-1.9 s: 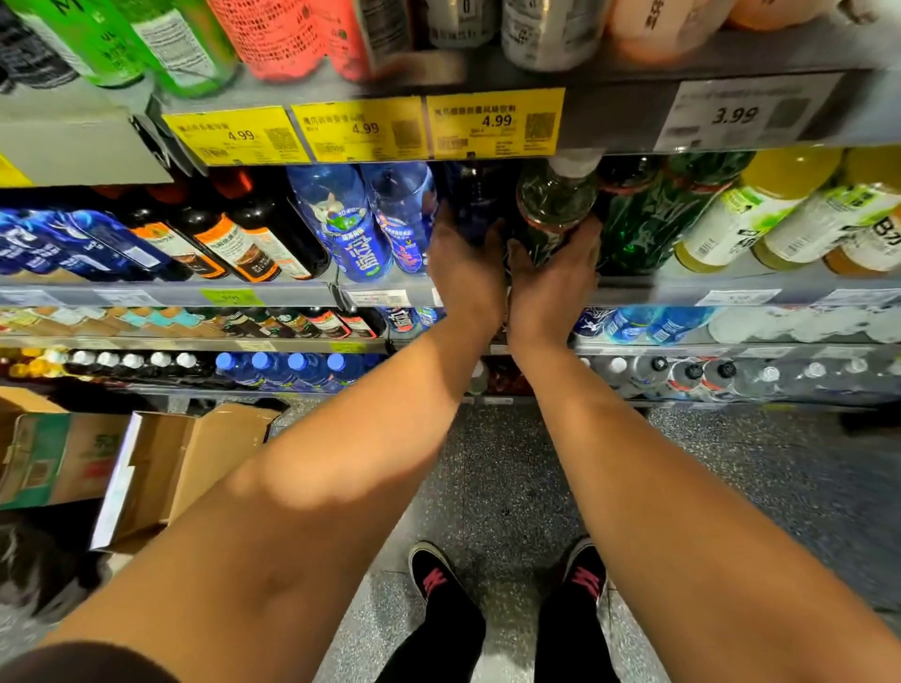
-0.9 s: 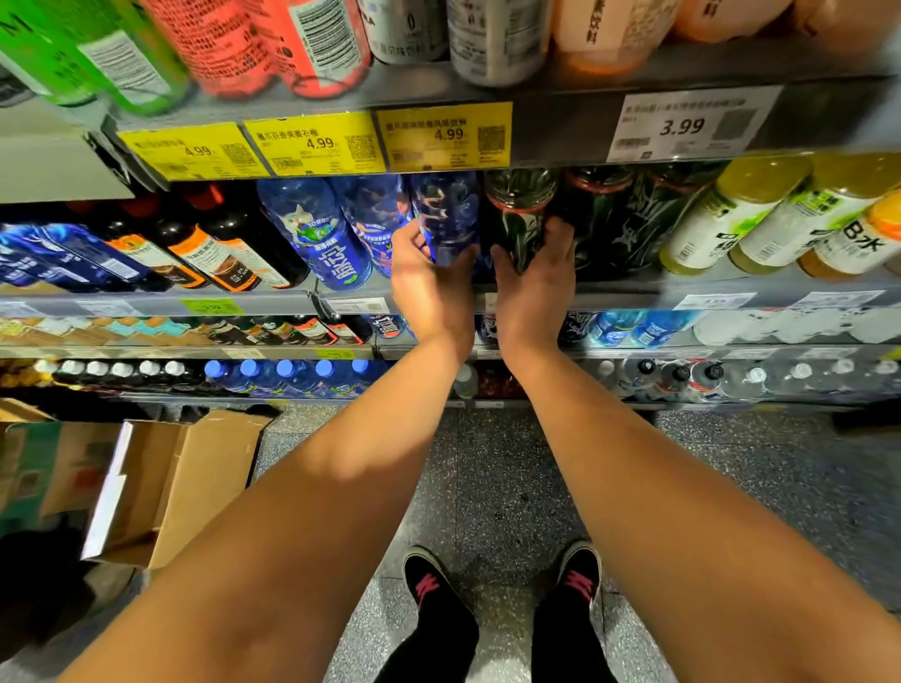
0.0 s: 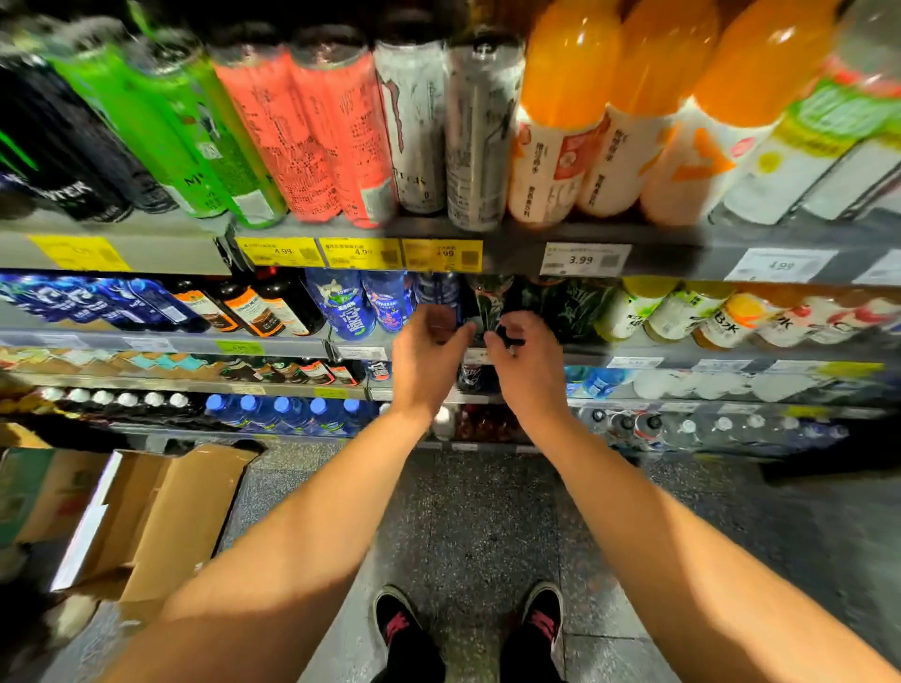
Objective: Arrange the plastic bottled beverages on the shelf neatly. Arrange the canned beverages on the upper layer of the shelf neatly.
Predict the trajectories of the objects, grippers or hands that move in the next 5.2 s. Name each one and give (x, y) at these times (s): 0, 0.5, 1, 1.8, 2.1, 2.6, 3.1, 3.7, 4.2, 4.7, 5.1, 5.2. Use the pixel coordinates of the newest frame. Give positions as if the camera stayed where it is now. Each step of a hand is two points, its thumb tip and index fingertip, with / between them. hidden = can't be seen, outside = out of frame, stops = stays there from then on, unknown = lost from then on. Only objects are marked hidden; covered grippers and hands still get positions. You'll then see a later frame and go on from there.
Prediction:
left hand: (475, 322)/(458, 321) (433, 178)/(413, 158) unknown
right hand: (489, 331)/(500, 320) (515, 157)/(528, 132) unknown

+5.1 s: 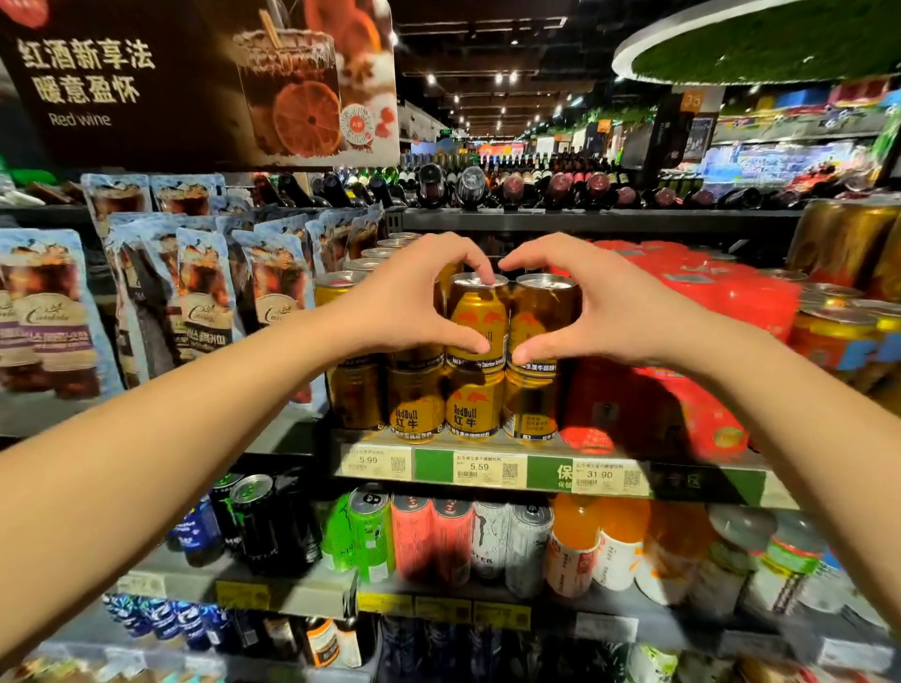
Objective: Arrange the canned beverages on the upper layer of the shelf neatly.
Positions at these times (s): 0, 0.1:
right hand: (518, 358)/(497, 264) (505, 381)/(486, 290)

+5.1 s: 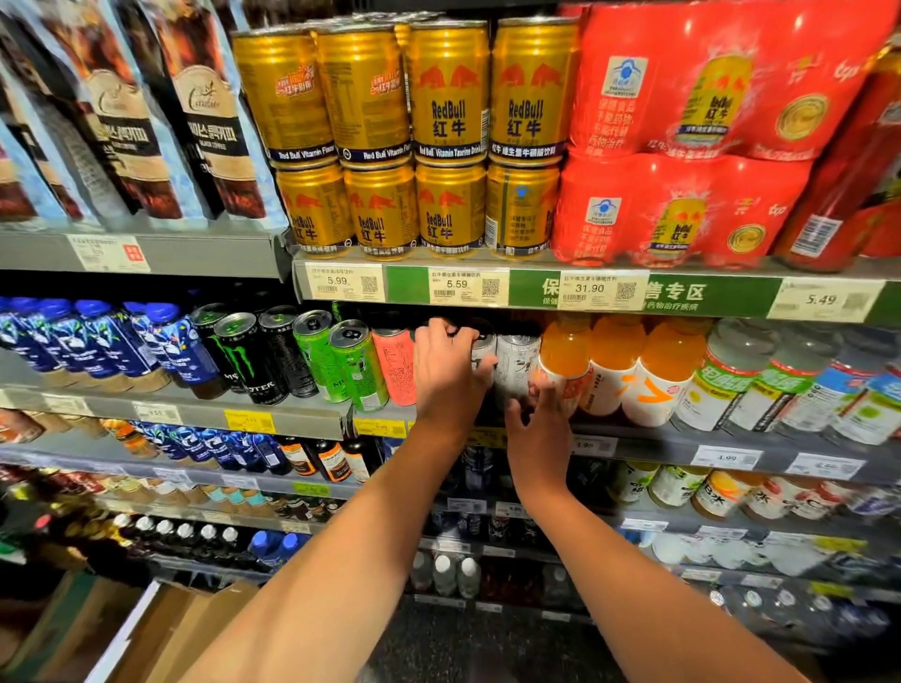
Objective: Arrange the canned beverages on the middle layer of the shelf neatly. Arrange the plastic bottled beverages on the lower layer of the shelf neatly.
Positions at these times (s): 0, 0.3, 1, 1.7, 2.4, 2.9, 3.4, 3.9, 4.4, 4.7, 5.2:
pink Monster can: (430, 349) (432, 355) (435, 370) (435, 370) (435, 370) (435, 370) (435, 370) (435, 370) hidden hidden hidden
left hand: (488, 366)/(468, 342) (474, 362)/(463, 339) (549, 408)/(544, 400) (565, 402)/(550, 392) (740, 432)/(697, 408) (731, 411)/(712, 401) (849, 412)/(813, 398) (875, 448)/outside outside outside outside
right hand: (515, 401)/(530, 385) (514, 400)/(526, 381) (583, 417)/(583, 402) (650, 416)/(669, 391) (765, 432)/(791, 398) (849, 432)/(867, 413) (884, 434)/outside outside outside outside outside

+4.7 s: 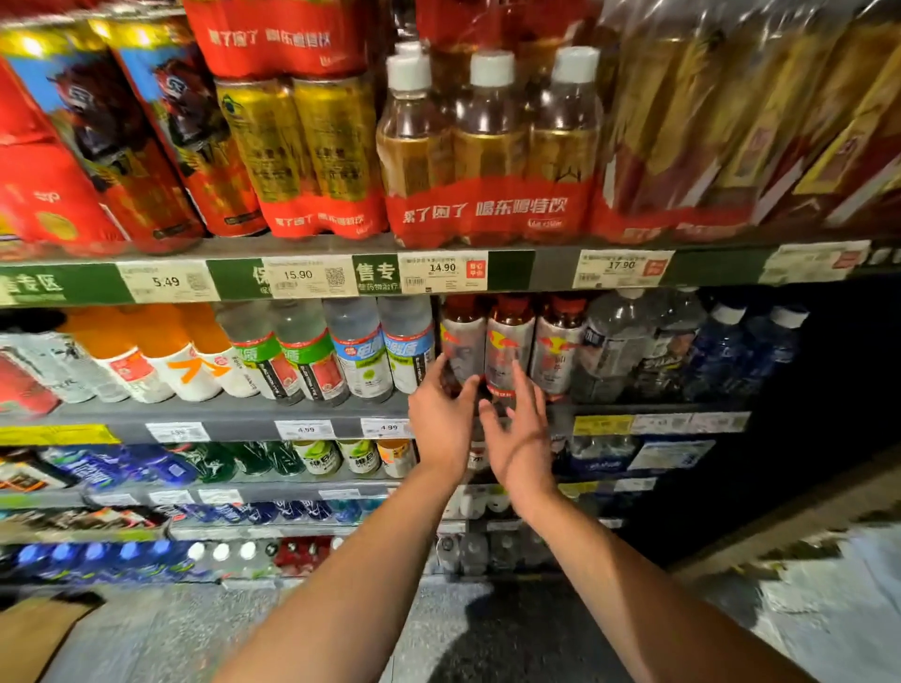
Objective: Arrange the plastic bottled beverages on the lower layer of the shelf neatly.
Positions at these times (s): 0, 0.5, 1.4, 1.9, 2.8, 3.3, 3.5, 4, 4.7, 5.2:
left hand: (475, 374)/(450, 348) (502, 388)/(484, 373) (608, 377)/(583, 366) (687, 390)/(670, 379) (727, 387)/(693, 355) (709, 398)/(687, 367) (668, 424)/(670, 405) (515, 495)/(509, 496) (515, 457)/(504, 459) (476, 467)/(464, 468)
right hand: (483, 401)/(512, 356) (564, 397)/(576, 379) (654, 396)/(676, 369) (754, 390)/(783, 370) (734, 381)/(770, 354) (750, 395)/(787, 367) (732, 431)/(748, 408) (583, 493)/(586, 481) (539, 466)/(559, 444) (513, 481)/(515, 464)

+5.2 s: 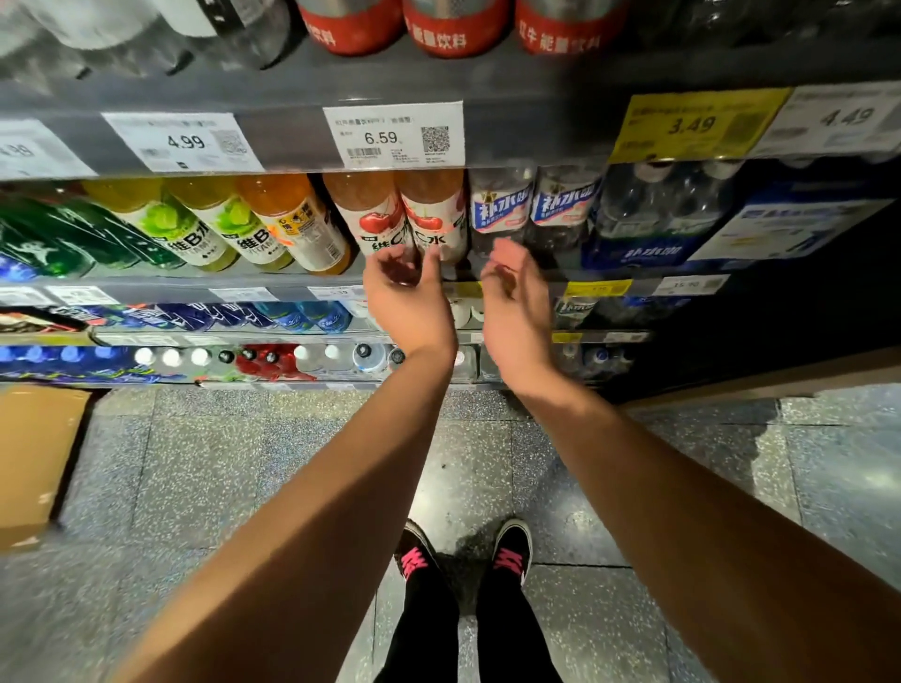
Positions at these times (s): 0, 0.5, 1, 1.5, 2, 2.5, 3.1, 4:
vitamin water bottle with red fruit label: (373, 218) (377, 214) (380, 214) (387, 213) (407, 218) stops
vitamin water bottle with red fruit label: (435, 215) (435, 210) (445, 206) (458, 213) stops
vitamin water bottle with orange fruit label: (300, 225) (300, 225) (294, 221) (324, 214) (336, 216) stops
yellow vitamin water bottle with lime label: (239, 225) (239, 225) (239, 225) (239, 225) (239, 225) (244, 215) (265, 213) (302, 219)
yellow vitamin water bottle with lime label: (172, 227) (172, 227) (172, 227) (172, 227) (172, 227) (174, 217) (191, 211) (238, 216)
left hand: (430, 254)/(408, 256) (396, 244)/(359, 222) (337, 255)/(285, 242) (348, 249)/(308, 221) (243, 267)/(210, 254) (213, 246)/(162, 227) (229, 242)/(191, 217) (168, 276)/(140, 258)
right hand: (487, 276)/(496, 250) (415, 262)/(458, 224) (394, 263)/(411, 249) (358, 254)/(391, 237) (307, 281)/(327, 265) (224, 252)/(290, 216) (239, 245)/(298, 235) (182, 275)/(220, 265)

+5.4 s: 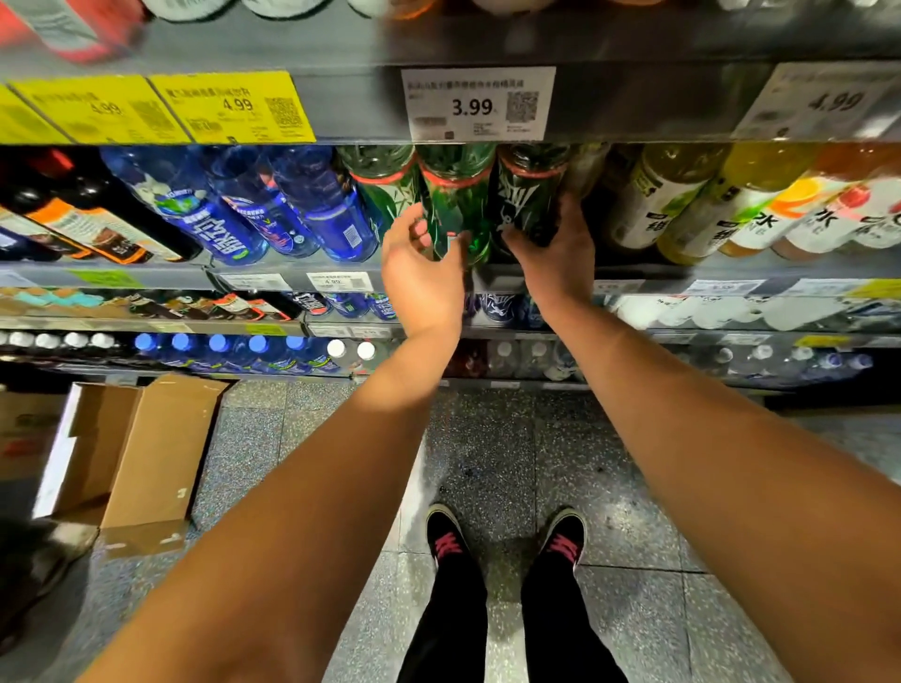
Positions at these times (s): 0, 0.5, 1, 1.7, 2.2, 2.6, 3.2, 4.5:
dark blue plastic drink bottle: (324, 204) (324, 204) (324, 204) (324, 204) (331, 202) (343, 196) (339, 201) (334, 199)
green plastic bottle with red band: (386, 190) (396, 192) (397, 191) (399, 196) (425, 199) stops
blue plastic bottle with lime label: (194, 207) (194, 207) (194, 207) (194, 207) (194, 207) (194, 207) (194, 207) (212, 203)
left hand: (460, 235)/(420, 214) (422, 209)/(374, 199) (428, 214)/(378, 196) (406, 245)/(371, 225) (273, 250)/(244, 219) (284, 229)/(260, 217) (287, 238)/(255, 236) (236, 247)/(199, 217)
right hand: (502, 223)/(546, 192) (504, 217)/(551, 189) (505, 223)/(552, 198) (513, 239)/(572, 207) (318, 245)/(367, 215) (316, 232)/(381, 201) (306, 239)/(372, 213) (258, 237)/(300, 224)

